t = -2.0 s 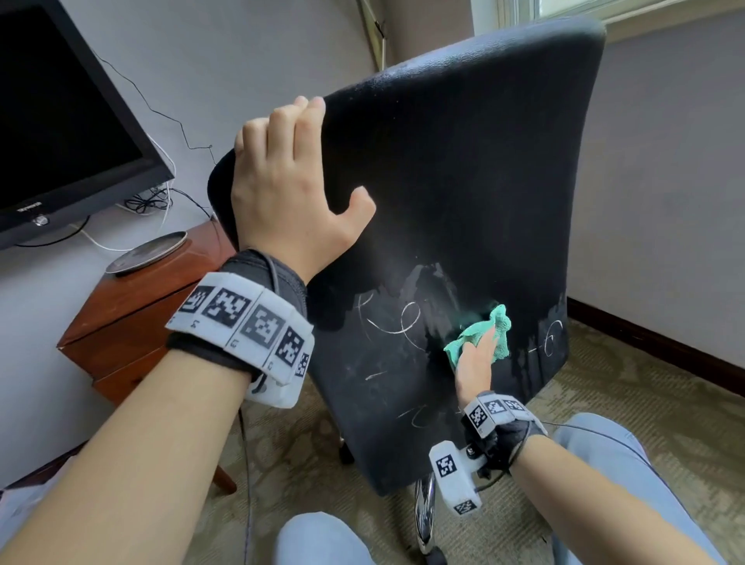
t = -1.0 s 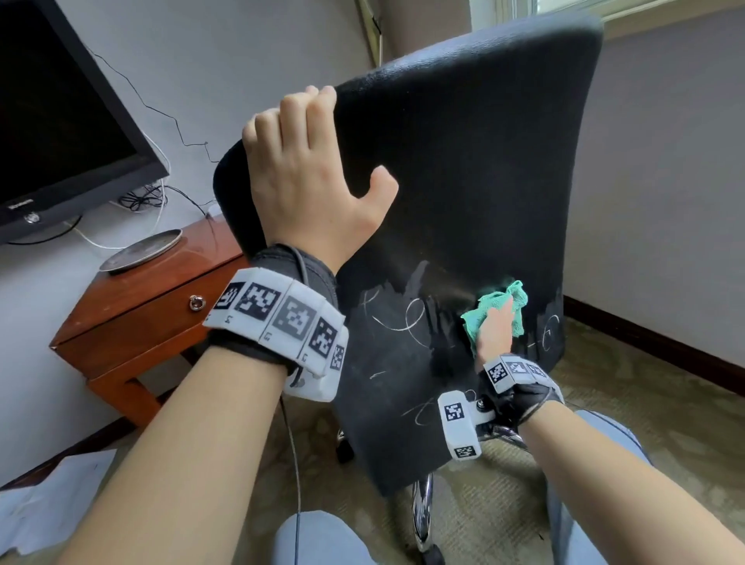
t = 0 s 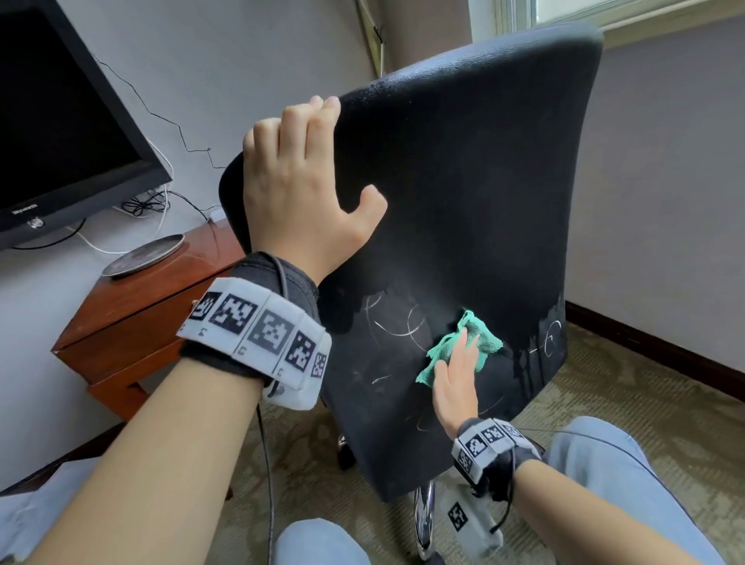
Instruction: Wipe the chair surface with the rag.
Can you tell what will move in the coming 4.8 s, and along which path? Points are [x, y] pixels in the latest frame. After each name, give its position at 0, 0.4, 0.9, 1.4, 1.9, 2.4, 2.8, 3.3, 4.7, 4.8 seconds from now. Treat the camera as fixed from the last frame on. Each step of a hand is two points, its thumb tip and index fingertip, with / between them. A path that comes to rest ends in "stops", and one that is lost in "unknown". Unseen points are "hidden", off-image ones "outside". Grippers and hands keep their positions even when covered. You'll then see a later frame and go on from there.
green rag: [461, 344] [463, 216] [418, 278] [497, 224] [415, 278] [415, 278] [426, 317] [404, 272] [439, 342] [441, 355]
left hand: [368, 177]/[329, 105] [370, 185]/[327, 109] [357, 182]/[325, 109] [320, 216]/[270, 119] [326, 220]/[282, 119] [326, 213]/[280, 120] [329, 215]/[283, 120] [323, 213]/[280, 123] [329, 216]/[284, 123] [329, 216]/[284, 123]
right hand: [442, 362]/[462, 328] [423, 237]/[449, 189] [405, 331]/[387, 292] [481, 237]/[502, 202] [405, 289]/[426, 246] [380, 294]/[409, 258] [403, 322]/[428, 292] [372, 286]/[396, 248] [422, 344]/[450, 323] [429, 351]/[455, 337]

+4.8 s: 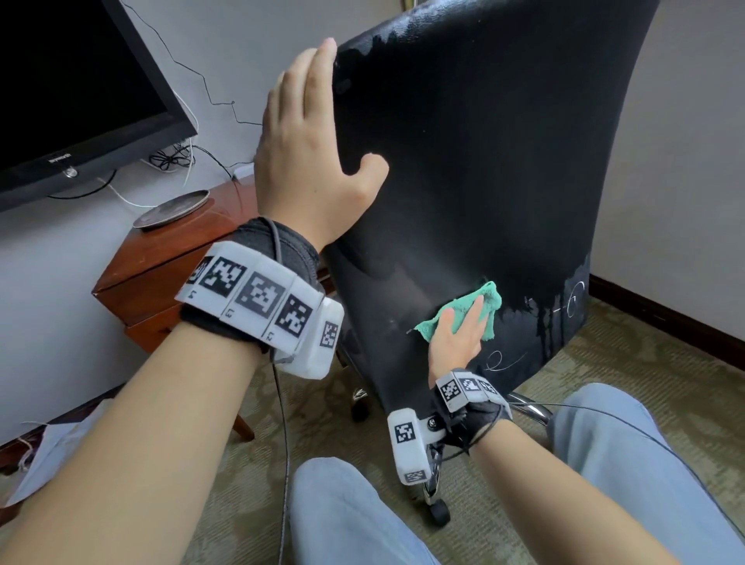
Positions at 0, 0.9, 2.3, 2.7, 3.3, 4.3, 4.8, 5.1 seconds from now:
green rag: [462, 311] [468, 315] hidden hidden [500, 321] [465, 263] [396, 164] [387, 154]
black office chair: [469, 198] [467, 199] hidden hidden [474, 195] [490, 206] [470, 208] [460, 205]
right hand: [451, 305]/[477, 295] [445, 319]/[476, 297] unknown

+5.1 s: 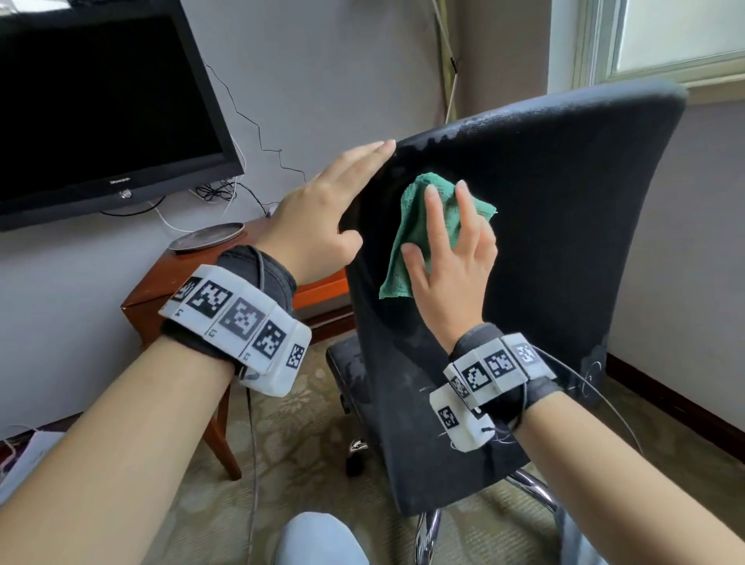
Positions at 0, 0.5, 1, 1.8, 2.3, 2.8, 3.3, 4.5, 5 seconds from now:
green rag: [427, 227] [397, 321] [367, 283] [425, 282] [473, 254] [460, 321] [447, 365] [428, 359] [448, 403]
black office chair: [491, 283] [481, 276] [482, 274] [515, 283] [526, 290] [528, 284] [531, 287] [516, 277] [516, 282]
left hand: [348, 231]/[392, 140] [328, 240]/[378, 145] [322, 239]/[367, 150] [385, 208]/[457, 125] [417, 216]/[468, 127] [421, 217]/[467, 127] [431, 220]/[467, 129] [435, 226]/[460, 139] [419, 229]/[443, 137]
right hand: [411, 241]/[433, 193] [377, 343]/[382, 303] [348, 318]/[334, 280] [413, 300]/[405, 265] [475, 250]/[500, 203] [453, 335]/[490, 291] [453, 367]/[478, 358] [418, 346]/[431, 362] [437, 405]/[459, 402]

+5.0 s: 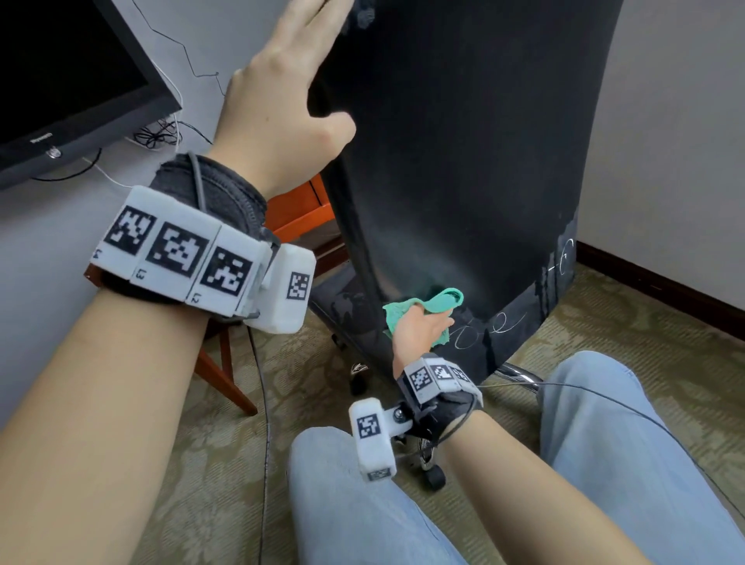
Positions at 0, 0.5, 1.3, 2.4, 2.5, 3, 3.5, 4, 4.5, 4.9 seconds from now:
green rag: [423, 312] [419, 201] [467, 254] [530, 198] [535, 173] [451, 158] [390, 240] [463, 96] [508, 168] [536, 117]
black office chair: [462, 163] [463, 153] [470, 164] [461, 163] [457, 165] [439, 165] [418, 165] [406, 168] [416, 178] [417, 177]
left hand: [340, 112]/outside [338, 118]/outside [345, 126]/outside [327, 130]/outside [317, 135]/[309, 5] [237, 138]/[204, 45] [242, 143]/[172, 57] [231, 146]/[163, 64] [230, 151]/[154, 66] [289, 122]/[231, 24]
right hand: [411, 315]/[435, 310] [392, 221]/[423, 191] [457, 259]/[485, 244] [547, 201]/[567, 181] [551, 179]/[574, 152] [437, 184]/[453, 129] [394, 270]/[358, 245] [472, 134]/[460, 71] [495, 213]/[496, 160] [500, 142]/[554, 75]

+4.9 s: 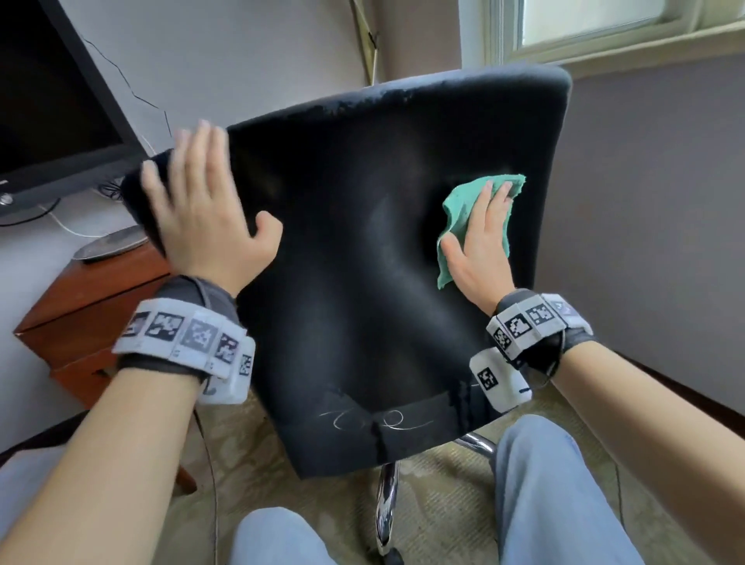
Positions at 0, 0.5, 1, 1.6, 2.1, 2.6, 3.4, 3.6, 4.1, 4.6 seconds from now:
green rag: [475, 218] [486, 209] [514, 256] [478, 203] [462, 247] [514, 252] [513, 325] [511, 358] [512, 304] [517, 326]
black office chair: [372, 266] [368, 268] [361, 263] [362, 264] [363, 262] [363, 259] [399, 253] [406, 258] [415, 271] [407, 270]
left hand: [258, 215]/[212, 134] [384, 150]/[356, 90] [391, 150]/[361, 90] [380, 145]/[348, 92] [364, 151]/[337, 91] [367, 156]/[338, 90] [451, 329]/[479, 298] [458, 347]/[480, 316] [458, 345]/[473, 313] [454, 344]/[473, 317]
right hand: [447, 235]/[488, 187] [459, 211]/[504, 175] [508, 252]/[520, 240] [464, 201]/[498, 163] [441, 274]/[448, 231] [513, 251]/[519, 239] [511, 323]/[525, 309] [504, 360]/[524, 343] [503, 316]/[524, 286] [513, 332]/[533, 307]

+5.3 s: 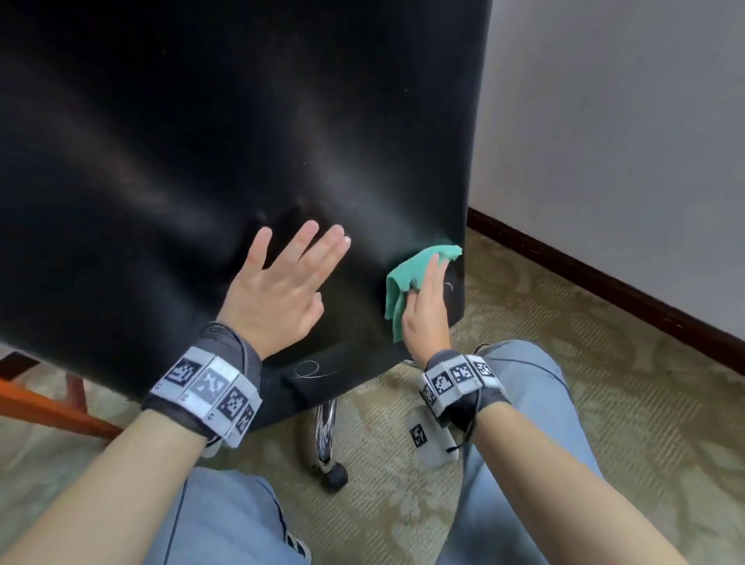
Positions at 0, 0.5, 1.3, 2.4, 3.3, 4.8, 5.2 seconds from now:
green rag: [417, 277] [457, 132] [456, 119] [402, 233] [420, 82] [445, 270] [439, 281]
black office chair: [250, 161] [250, 162] [247, 175] [251, 184] [244, 176] [256, 181] [238, 172]
left hand: [313, 282]/[343, 231] [324, 290]/[345, 237] [322, 293]/[347, 241] [324, 295]/[342, 239] [323, 296]/[341, 243] [298, 306]/[320, 257] [291, 306]/[318, 265]
right hand: [413, 286]/[436, 252] [448, 149]/[485, 108] [428, 131]/[480, 94] [389, 258]/[399, 217] [384, 82]/[429, 42] [454, 259]/[471, 253] [454, 268]/[474, 263]

